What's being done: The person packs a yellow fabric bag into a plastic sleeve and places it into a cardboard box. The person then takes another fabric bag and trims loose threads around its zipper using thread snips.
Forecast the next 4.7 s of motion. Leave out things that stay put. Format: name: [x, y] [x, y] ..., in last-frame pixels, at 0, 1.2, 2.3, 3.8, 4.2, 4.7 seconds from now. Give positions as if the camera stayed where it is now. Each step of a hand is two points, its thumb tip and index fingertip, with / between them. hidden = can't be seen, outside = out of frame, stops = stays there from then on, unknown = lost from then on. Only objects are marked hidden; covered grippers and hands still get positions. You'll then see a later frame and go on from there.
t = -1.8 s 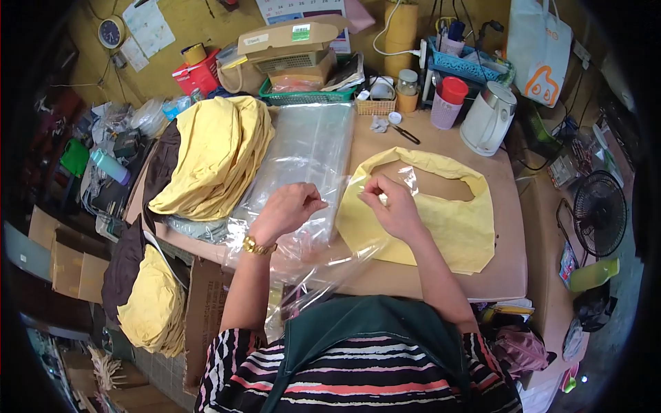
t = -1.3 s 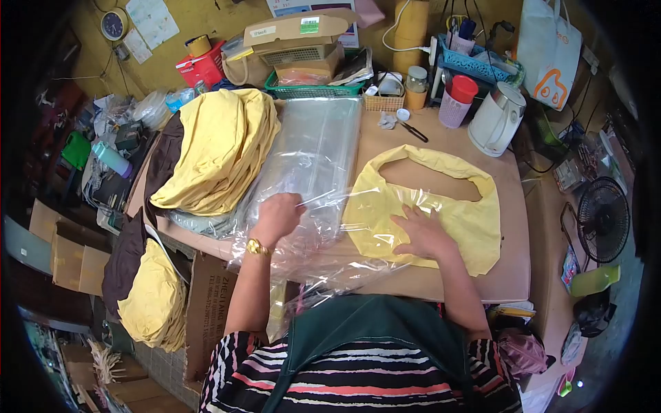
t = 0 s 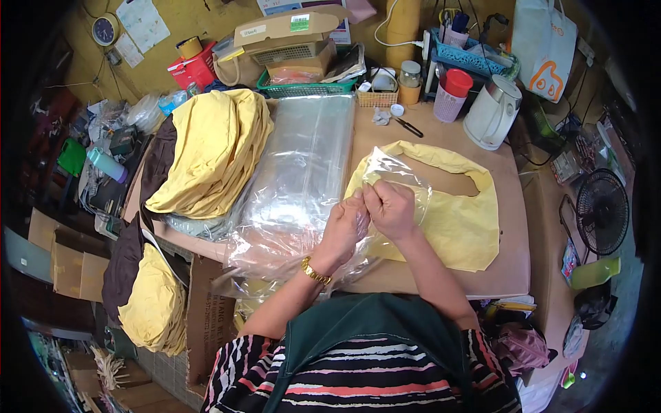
clear plastic sleeve: [346, 227] [330, 251] [329, 241] [366, 233] [371, 221] [406, 233]
left hand: [356, 190]/[360, 215] [330, 186]/[328, 204] [302, 151]/[302, 167] [314, 187]/[318, 192] [291, 168]/[301, 173] [328, 234]/[327, 238]
right hand: [361, 189]/[372, 199] [360, 228]/[369, 227] [396, 271]/[394, 261] [459, 215]/[447, 221] [480, 196]/[464, 200] [484, 195]/[471, 194]

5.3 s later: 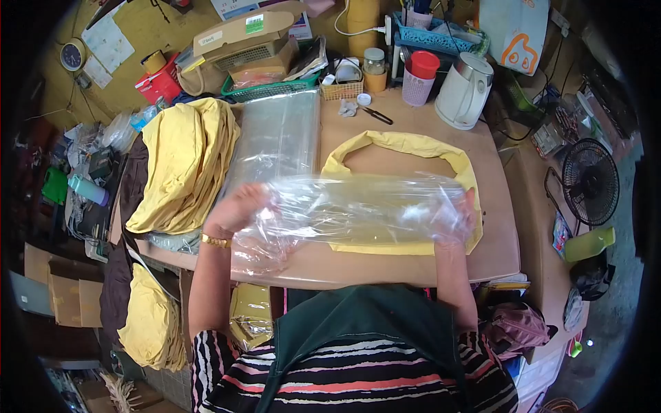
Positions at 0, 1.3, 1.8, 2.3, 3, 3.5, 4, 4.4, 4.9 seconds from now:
yellow fabric shoulder bag: [399, 197] [407, 198] [398, 202] [400, 199] [385, 195] [438, 167] [339, 153] [387, 118] [390, 200]
clear plastic sleeve: [362, 210] [335, 125] [376, 148] [377, 139] [284, 174] [294, 163] [336, 126] [382, 142] [373, 210]
left hand: [276, 205]/[280, 207] [374, 232]/[353, 220] [400, 232]/[380, 211] [394, 223]/[365, 194] [215, 201]/[221, 221] [256, 195]/[270, 140] [343, 172]/[367, 132] [366, 246]/[398, 202] [382, 303]/[420, 264]
right hand: [470, 197]/[455, 194] [406, 225]/[411, 193] [439, 263]/[440, 235] [453, 235]/[449, 226] [373, 187]/[366, 180] [465, 167]/[463, 157] [360, 146]/[363, 128] [413, 109]/[413, 100] [380, 183]/[377, 159]

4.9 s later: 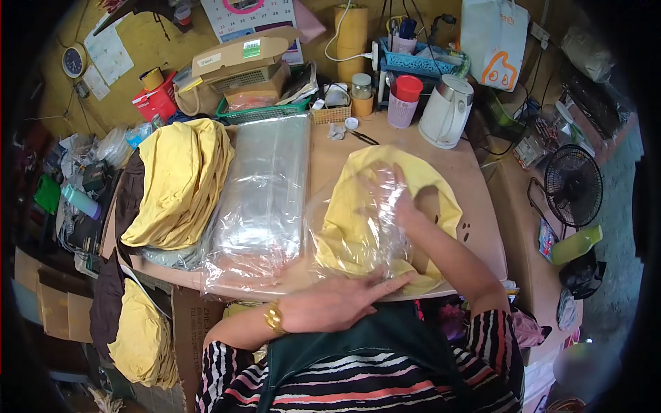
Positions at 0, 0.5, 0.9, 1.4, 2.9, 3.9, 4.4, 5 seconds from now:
yellow fabric shoulder bag: [377, 217] [365, 246] [396, 223] [423, 212] [395, 231] [383, 223] [324, 219] [302, 205]
clear plastic sleeve: [362, 225] [353, 239] [415, 224] [423, 238] [414, 250] [400, 245] [354, 231] [347, 203]
left hand: [374, 308]/[407, 269] [384, 177]/[378, 175] [508, 217]/[504, 218] [409, 230]/[398, 176] [344, 262]/[348, 261] [327, 204]/[337, 208] [260, 220]/[260, 235] [258, 254]/[261, 255]
right hand: [367, 201]/[364, 178] [329, 245]/[325, 205] [355, 213]/[357, 176] [385, 206]/[393, 182] [393, 188]/[413, 170] [375, 198]/[386, 176] [389, 266]/[393, 234] [449, 210]/[442, 207]

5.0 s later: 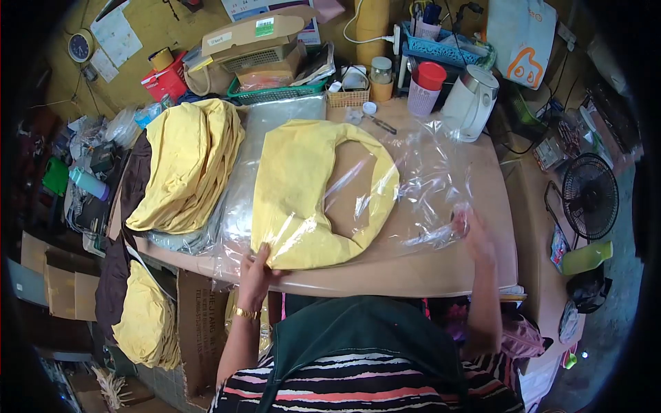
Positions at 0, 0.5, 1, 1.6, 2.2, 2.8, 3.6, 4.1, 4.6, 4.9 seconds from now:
yellow fabric shoulder bag: [313, 193] [309, 174] [326, 211] [331, 216] [335, 215] [339, 196] [286, 186] [304, 192] [295, 201] [292, 202]
clear plastic sleeve: [362, 194] [370, 162] [367, 212] [385, 222] [375, 219] [396, 165] [338, 188] [352, 195] [337, 176] [328, 185]
left hand: [265, 243]/[268, 243] [250, 230]/[259, 240] [296, 198]/[282, 165] [339, 224]/[328, 190] [311, 141]/[298, 143] [268, 150]/[259, 141] [236, 174]/[220, 144] [377, 196]/[377, 124] [219, 112]/[217, 102] [236, 111]/[236, 105]
right hand: [467, 208]/[459, 205] [476, 173]/[478, 182] [463, 193]/[471, 181] [435, 203]/[443, 178] [464, 215]/[477, 208] [456, 54]/[449, 45] [458, 202]/[458, 212] [442, 190]/[445, 204] [463, 189]/[466, 182] [488, 191]/[489, 181]

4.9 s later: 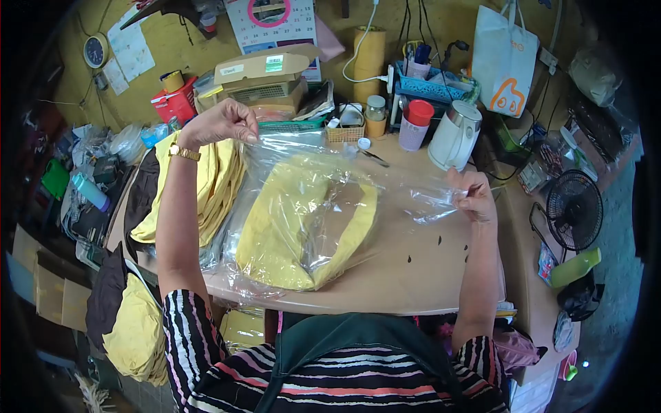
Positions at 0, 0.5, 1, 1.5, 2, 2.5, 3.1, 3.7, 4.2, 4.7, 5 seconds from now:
yellow fabric shoulder bag: [299, 220] [299, 225] [301, 221] [305, 217] [311, 223] [318, 221] [316, 220] [317, 221] [311, 220] stops
clear plastic sleeve: [330, 206] [336, 217] [335, 194] [342, 183] [333, 225] [337, 224] [333, 225] [335, 225] [323, 222] stops
left hand: [253, 139]/[253, 134] [318, 205]/[316, 188] [272, 128]/[257, 120] [253, 100]/[236, 86] [386, 195]/[394, 152] [371, 225]/[377, 229] [371, 216]/[384, 207] [366, 232]/[363, 229] [376, 235]/[371, 203] [362, 224]/[364, 221] [370, 234]/[373, 227]
right hand: [466, 209]/[467, 201] [455, 188]/[457, 191] [459, 190]/[465, 186] [470, 190]/[477, 186] [391, 188]/[391, 181] [417, 186]/[417, 178] [402, 188]/[363, 188] [414, 192]/[411, 173] [381, 214]/[370, 214] [380, 242]/[385, 232] [384, 226]/[388, 226]

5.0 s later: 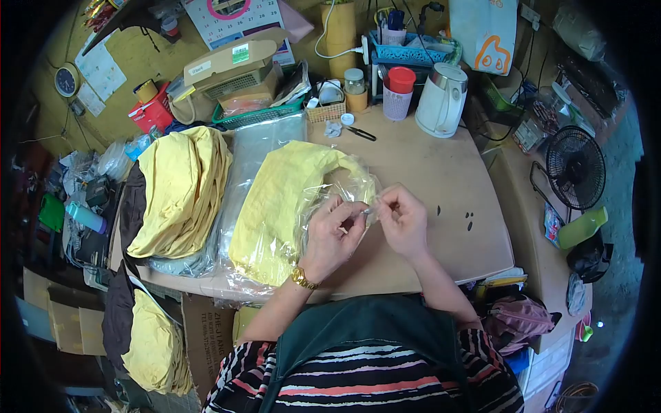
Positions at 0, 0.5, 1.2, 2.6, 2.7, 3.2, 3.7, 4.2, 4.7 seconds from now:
yellow fabric shoulder bag: [294, 210] [294, 210] [294, 209] [381, 176] [401, 200] [402, 202] [398, 202] stops
clear plastic sleeve: [305, 210] [305, 210] [305, 210] [337, 168] [365, 201] [369, 204] [363, 207] [366, 211] [373, 212]
left hand: [359, 215]/[362, 207] [364, 219]/[363, 207] [359, 222]/[357, 209] [238, 147]/[241, 135] [271, 206]/[272, 197] [285, 170]/[284, 175] [259, 175]/[266, 179] [299, 231]/[295, 237] [303, 224]/[300, 221]
right hand: [374, 204]/[377, 204] [373, 207]/[369, 205] [372, 220]/[370, 221] [439, 201]/[444, 174] [456, 215]/[463, 190] [400, 189]/[409, 167] stops

